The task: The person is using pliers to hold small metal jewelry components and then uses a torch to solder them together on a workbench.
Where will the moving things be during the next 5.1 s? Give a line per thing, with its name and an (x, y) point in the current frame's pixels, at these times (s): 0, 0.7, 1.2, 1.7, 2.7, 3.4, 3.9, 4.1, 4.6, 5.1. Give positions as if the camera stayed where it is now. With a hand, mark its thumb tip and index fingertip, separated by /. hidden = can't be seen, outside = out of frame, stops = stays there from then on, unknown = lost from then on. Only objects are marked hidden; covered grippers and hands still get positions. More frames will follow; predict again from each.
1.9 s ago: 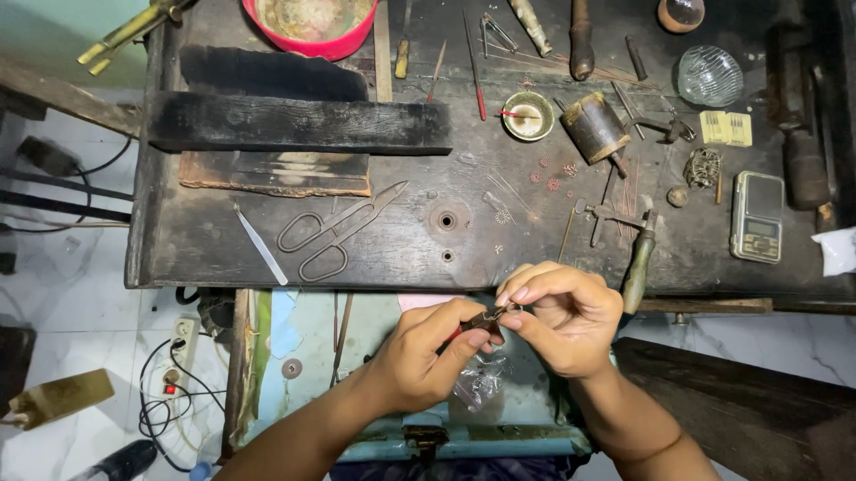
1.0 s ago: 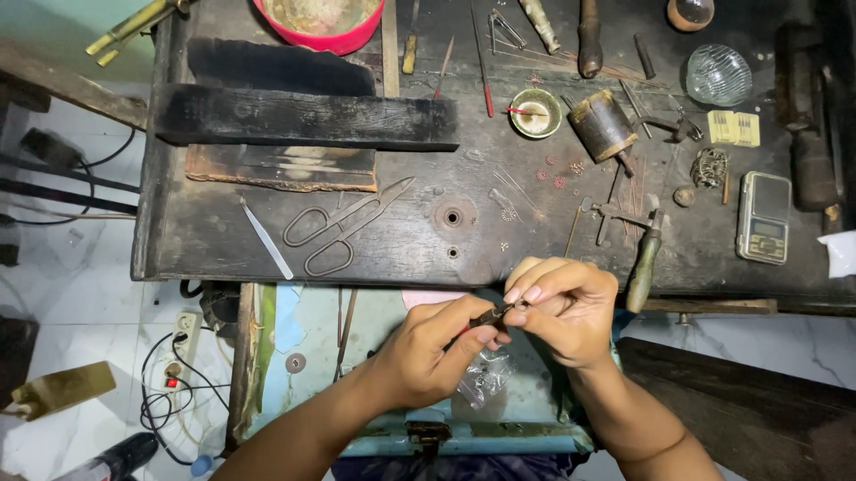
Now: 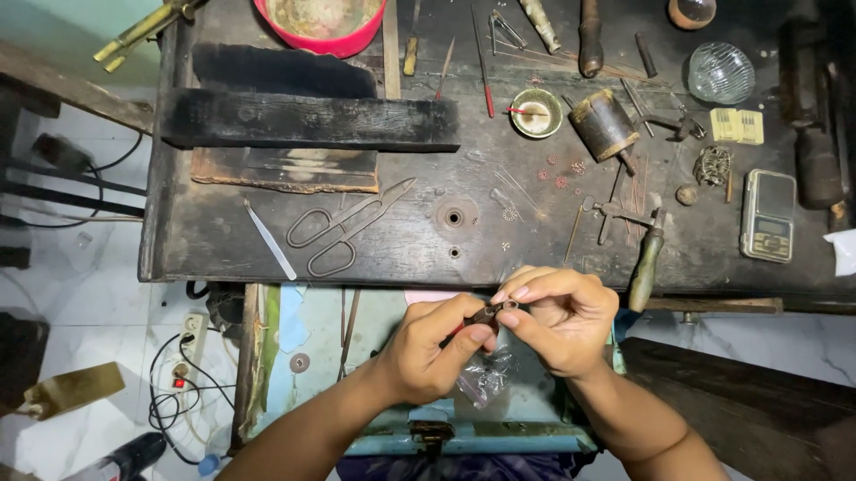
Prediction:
red-handled pliers: (476, 318) (481, 313) (439, 318) (438, 306) (437, 305) (447, 346) (445, 347) (446, 343) (450, 348) (473, 311)
small metal ring: (508, 306) (509, 296) (451, 305) (449, 293) (449, 291) (471, 332) (469, 334) (467, 331) (467, 337) hidden
left hand: (483, 328)/(489, 338) (488, 327)/(496, 334) (444, 327)/(440, 359) (441, 313)/(448, 348) (443, 313)/(448, 350) (466, 346)/(463, 365) (459, 349)/(454, 373) (460, 347)/(454, 376) (461, 350)/(459, 380) (473, 330)/(486, 318)
right hand: (500, 313)/(517, 299) (502, 307)/(518, 296) (450, 317)/(457, 312) (450, 303)/(456, 301) (454, 303)/(456, 312) (466, 337)/(469, 323) (464, 341)/(471, 323) (463, 340)/(471, 336) (456, 343)/(468, 350) (513, 277)/(517, 266)

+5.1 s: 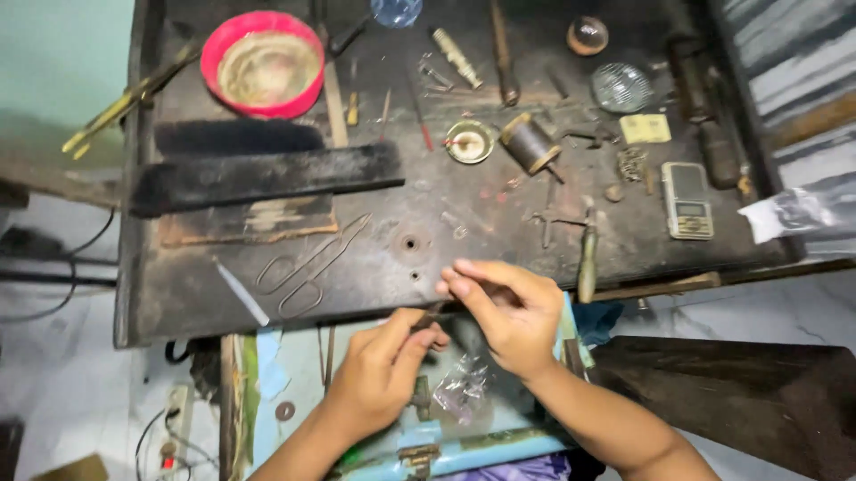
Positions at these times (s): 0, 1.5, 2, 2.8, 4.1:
red-handled pliers: (425, 319) (388, 290) (391, 290) (444, 361) (419, 361)
left hand: (426, 335)/(439, 324) (402, 298)/(406, 293) (403, 298)/(406, 295) (419, 369)/(427, 361) (395, 299)/(399, 294)
right hand: (453, 282)/(454, 271) (459, 299)/(465, 277) (462, 300)/(468, 279) (451, 295)/(460, 266) (409, 291)/(408, 285)

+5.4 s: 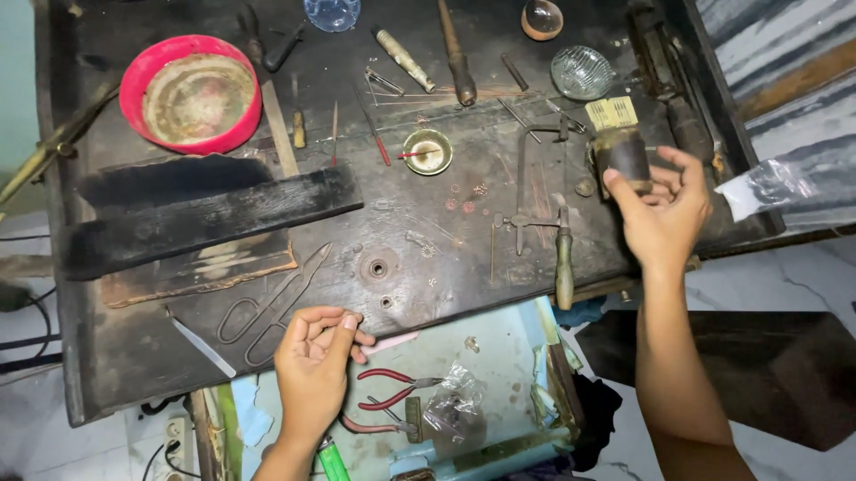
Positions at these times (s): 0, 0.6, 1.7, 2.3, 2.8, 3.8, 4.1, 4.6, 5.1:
dark cylindrical spool with spindle: (622, 160) (626, 218) (626, 198) (617, 205) (609, 211) stops
large iron scissors: (276, 305) (276, 305) (276, 305) (276, 305) (276, 305) (276, 305) (276, 305) (280, 305) (371, 353)
left hand: (352, 321)/(346, 318) (354, 321)/(351, 312) (339, 317)/(343, 303) (317, 321)/(319, 311) (307, 340)/(304, 335) (257, 211)/(259, 204) (240, 236)/(234, 214) (262, 352)/(245, 342) (384, 391)/(372, 389)
right hand: (610, 175)/(658, 152) (613, 226)/(661, 211) (598, 181)/(621, 155) (559, 166)/(570, 163) (565, 170)/(579, 168) (470, 272)/(467, 258) (394, 281)/(385, 276) (403, 287)/(396, 279) (419, 291)/(415, 284)

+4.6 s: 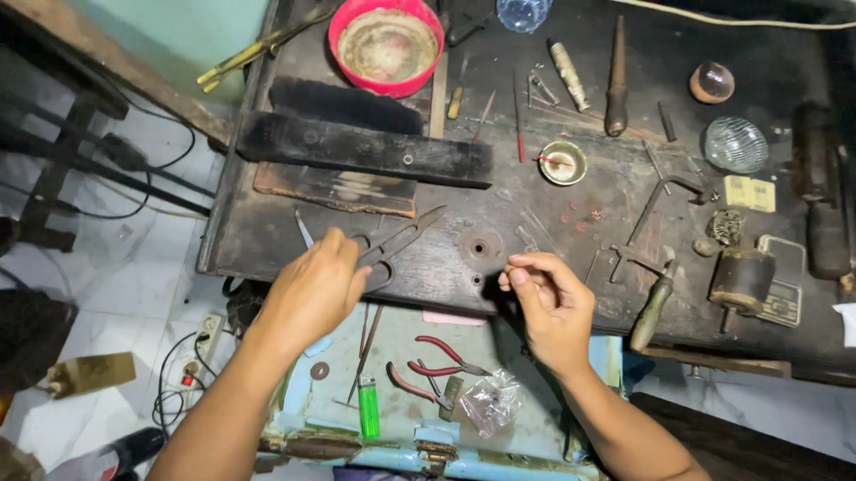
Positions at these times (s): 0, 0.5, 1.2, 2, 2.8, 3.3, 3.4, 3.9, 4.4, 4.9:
large iron scissors: (388, 246) (460, 318) (484, 327) (485, 338) (485, 332) (483, 330) stops
left hand: (364, 278)/(352, 264) (469, 353)/(458, 347) (464, 358)/(445, 363) (473, 374)/(451, 375) (462, 370)/(440, 372) (453, 362)/(437, 367) (451, 360)/(439, 363) (455, 354)/(440, 357) stops
right hand: (518, 270)/(514, 261) (539, 277)/(537, 270) (543, 286)/(561, 273) (538, 292)/(547, 290) (536, 289)/(541, 290) (536, 295)/(539, 286) (539, 293)/(537, 286) (542, 288)/(543, 290) stops

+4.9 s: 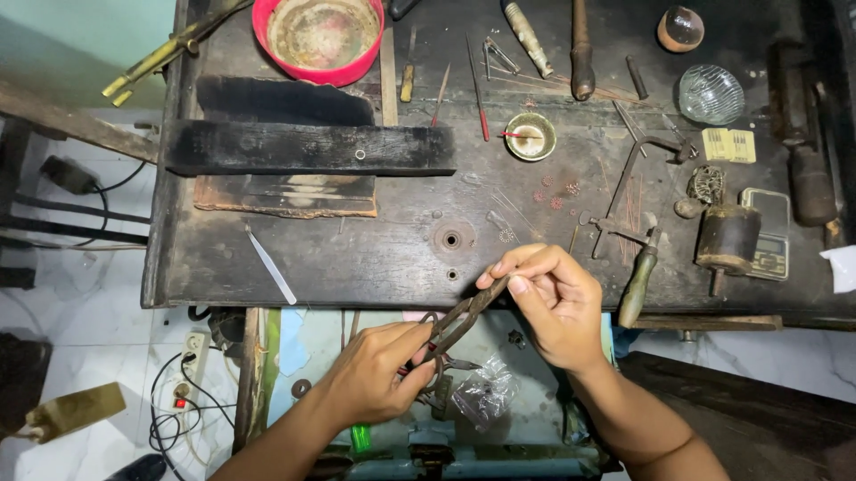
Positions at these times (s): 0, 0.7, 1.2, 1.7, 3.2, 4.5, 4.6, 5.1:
large iron scissors: (460, 325) (457, 318) (455, 321) (457, 319) (330, 255) (408, 288) (411, 289) (414, 292)
left hand: (430, 362)/(419, 363) (433, 350)/(440, 317) (433, 353)/(443, 323) (439, 355)/(453, 335) (341, 309)/(364, 293) (398, 331)/(404, 317) (400, 330)/(406, 316) (406, 331)/(406, 313)
right hand: (516, 281)/(518, 284) (516, 276)/(519, 282) (515, 276)/(514, 282) (513, 272)/(516, 277) (411, 232)/(413, 232) (592, 151)/(588, 148) (598, 150)/(591, 150) (612, 149)/(599, 154)

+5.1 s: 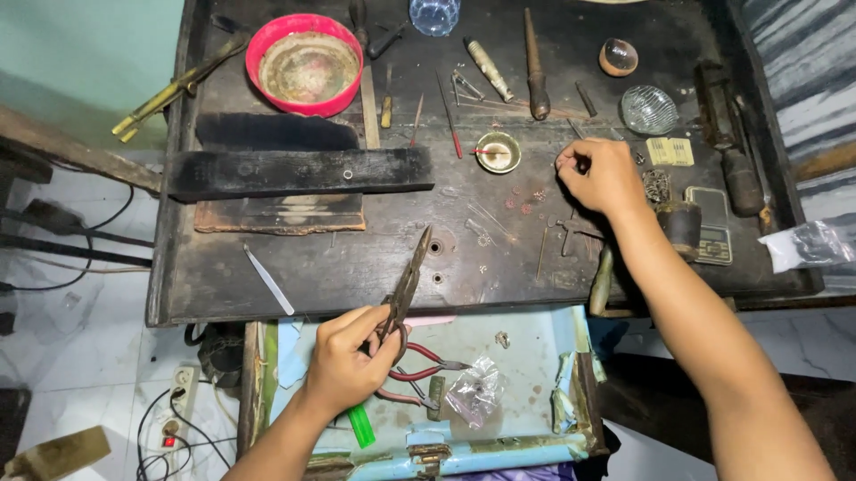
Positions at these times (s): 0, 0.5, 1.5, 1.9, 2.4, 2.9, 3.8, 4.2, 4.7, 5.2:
large iron scissors: (403, 294) (415, 314) (384, 336) stops
silver tweezers: (269, 281) (269, 281) (269, 281) (256, 277) (299, 269) (346, 260) (356, 253) (364, 244) (486, 139) (485, 136)
left hand: (397, 329)/(396, 313) (403, 340)/(406, 326) (347, 314)/(349, 318) (273, 293)/(256, 288) (253, 283)/(245, 285) (359, 261)/(356, 257) (378, 249)/(374, 247) (391, 238)/(388, 238) (499, 147)/(499, 148) (491, 146)/(496, 147)
right hand: (569, 160)/(559, 165) (590, 160)/(575, 157) (438, 416)/(435, 400) (395, 418)/(392, 390) (394, 375)/(390, 361) (405, 358)/(403, 347) (408, 358)/(403, 345) (400, 366)/(401, 358) (407, 386)/(404, 375) (408, 389)/(405, 378)

